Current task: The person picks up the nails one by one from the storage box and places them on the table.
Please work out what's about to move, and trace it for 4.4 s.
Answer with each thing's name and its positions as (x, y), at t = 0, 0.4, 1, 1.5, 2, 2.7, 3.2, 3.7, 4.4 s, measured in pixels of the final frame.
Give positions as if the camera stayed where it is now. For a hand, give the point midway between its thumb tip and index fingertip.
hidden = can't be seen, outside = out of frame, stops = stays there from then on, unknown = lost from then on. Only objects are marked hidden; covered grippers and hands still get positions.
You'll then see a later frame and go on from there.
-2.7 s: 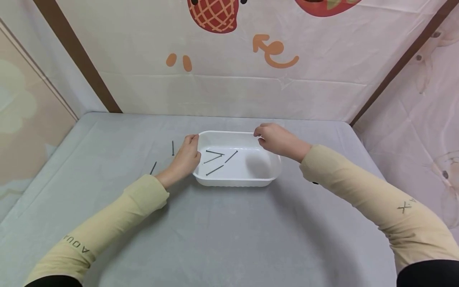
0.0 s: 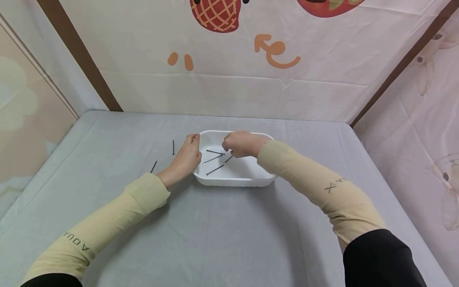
dark metal nail: (230, 158) (230, 158) (230, 158) (228, 160) (228, 160) (228, 154) (230, 149) (233, 144) (240, 141)
right hand: (221, 152) (220, 155) (221, 155) (222, 156) (221, 157) (222, 153) (225, 147) (229, 144) (235, 140)

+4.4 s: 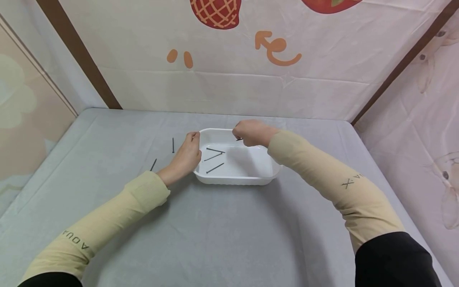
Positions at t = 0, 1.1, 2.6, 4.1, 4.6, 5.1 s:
dark metal nail: (240, 140) (251, 137) (273, 132) (289, 148) (289, 152) (288, 152)
right hand: (235, 138) (245, 136) (263, 132) (276, 145) (277, 149) (276, 149)

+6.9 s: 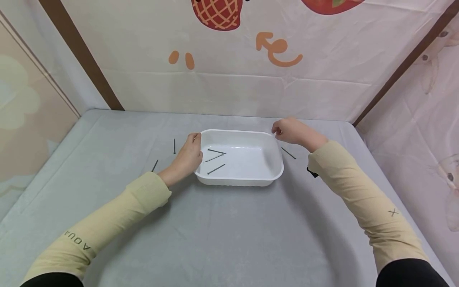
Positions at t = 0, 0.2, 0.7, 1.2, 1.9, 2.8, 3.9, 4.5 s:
right hand: (266, 135) (263, 135) (252, 137) (244, 135) (230, 136) (217, 139) (208, 146) (206, 148)

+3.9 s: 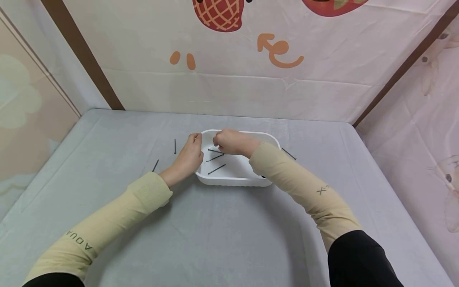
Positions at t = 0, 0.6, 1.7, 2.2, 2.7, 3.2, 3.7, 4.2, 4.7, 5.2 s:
dark metal nail: (217, 151) (217, 151) (213, 153) (216, 152) (217, 147) (219, 145) (222, 142) (226, 139) (231, 135) (236, 132)
right hand: (209, 146) (207, 148) (208, 153) (210, 152) (212, 150) (212, 147) (215, 144) (217, 140) (221, 137) (226, 134)

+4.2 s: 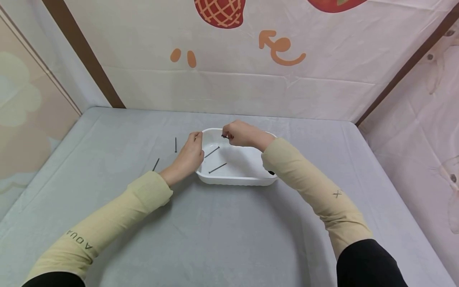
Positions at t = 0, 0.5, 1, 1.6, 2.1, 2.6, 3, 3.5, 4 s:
dark metal nail: (227, 137) (232, 133) (237, 130) (243, 127) (252, 126) (259, 125) (265, 125) (270, 126) (279, 126)
right hand: (218, 139) (222, 136) (227, 133) (234, 129) (242, 127) (250, 127) (255, 127) (261, 128) (270, 127)

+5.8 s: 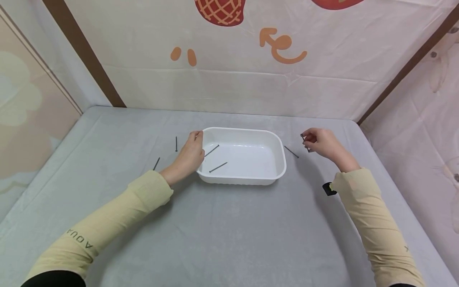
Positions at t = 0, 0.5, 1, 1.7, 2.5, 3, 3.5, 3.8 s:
dark metal nail: (306, 143) (309, 148) (311, 154) (311, 161) stops
right hand: (294, 140) (297, 145) (299, 151) (301, 158) (299, 159) (298, 159) (293, 155) (290, 153)

